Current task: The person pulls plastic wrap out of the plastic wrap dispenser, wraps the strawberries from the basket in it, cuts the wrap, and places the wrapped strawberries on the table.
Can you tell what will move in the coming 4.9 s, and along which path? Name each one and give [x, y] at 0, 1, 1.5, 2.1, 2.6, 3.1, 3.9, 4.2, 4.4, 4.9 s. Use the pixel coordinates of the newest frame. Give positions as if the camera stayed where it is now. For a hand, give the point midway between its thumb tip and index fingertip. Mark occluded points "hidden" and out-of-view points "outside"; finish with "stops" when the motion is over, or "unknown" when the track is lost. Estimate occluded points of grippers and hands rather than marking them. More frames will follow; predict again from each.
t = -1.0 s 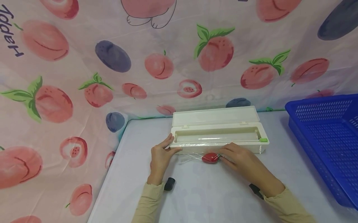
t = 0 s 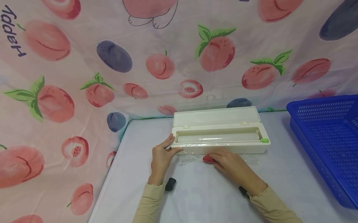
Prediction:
red strawberry: [209, 159] [209, 160] [210, 165] [210, 168] [215, 173] [217, 176] [216, 176] [215, 176] [216, 175] [214, 178]
sheet of clear plastic wrap: [214, 157] [214, 158] [215, 161] [216, 163] [219, 166] [221, 166] [220, 165] [220, 165] [220, 166] [218, 170]
left hand: [179, 142] [179, 142] [179, 142] [179, 142] [180, 142] [180, 142] [213, 172] [213, 175] [211, 175] [207, 177]
right hand: [212, 159] [211, 159] [213, 165] [214, 168] [218, 172] [221, 174] [218, 176] stops

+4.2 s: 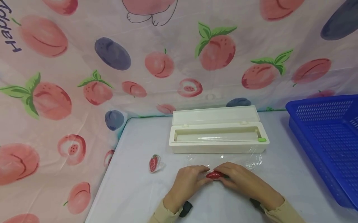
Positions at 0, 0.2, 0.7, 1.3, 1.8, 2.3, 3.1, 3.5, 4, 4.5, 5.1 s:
red strawberry: [214, 175] [214, 174] [213, 178] [212, 176] [213, 175] [214, 173] [213, 173] [213, 176] [213, 174] [211, 163] [217, 161]
sheet of clear plastic wrap: [219, 165] [219, 166] [217, 170] [215, 170] [215, 171] [214, 172] [214, 172] [214, 175] [215, 173] [213, 161] [214, 165]
left hand: [212, 175] [210, 174] [206, 176] [213, 176] [215, 175] [214, 172] [217, 174] [215, 176] [213, 173] [211, 163] [218, 160]
right hand: [217, 175] [217, 174] [215, 175] [214, 173] [216, 171] [216, 174] [216, 173] [216, 173] [219, 168] [220, 152] [221, 144]

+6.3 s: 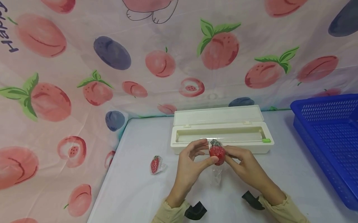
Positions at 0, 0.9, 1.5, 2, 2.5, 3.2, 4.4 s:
red strawberry: [217, 153] [207, 148] [208, 150] [213, 155] [217, 156] [216, 155] [216, 151]
sheet of clear plastic wrap: [217, 161] [210, 158] [209, 152] [215, 156] [217, 156] [216, 155] [216, 151]
right hand: [218, 153] [210, 160] [213, 162] [220, 156] [222, 152] stops

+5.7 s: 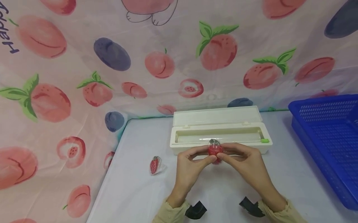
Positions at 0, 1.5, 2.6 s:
red strawberry: [215, 151] [173, 163] [168, 168]
sheet of clear plastic wrap: [215, 151] [173, 163] [168, 168]
left hand: [215, 152] [173, 161] [166, 163]
right hand: [220, 150] [240, 162] [249, 164]

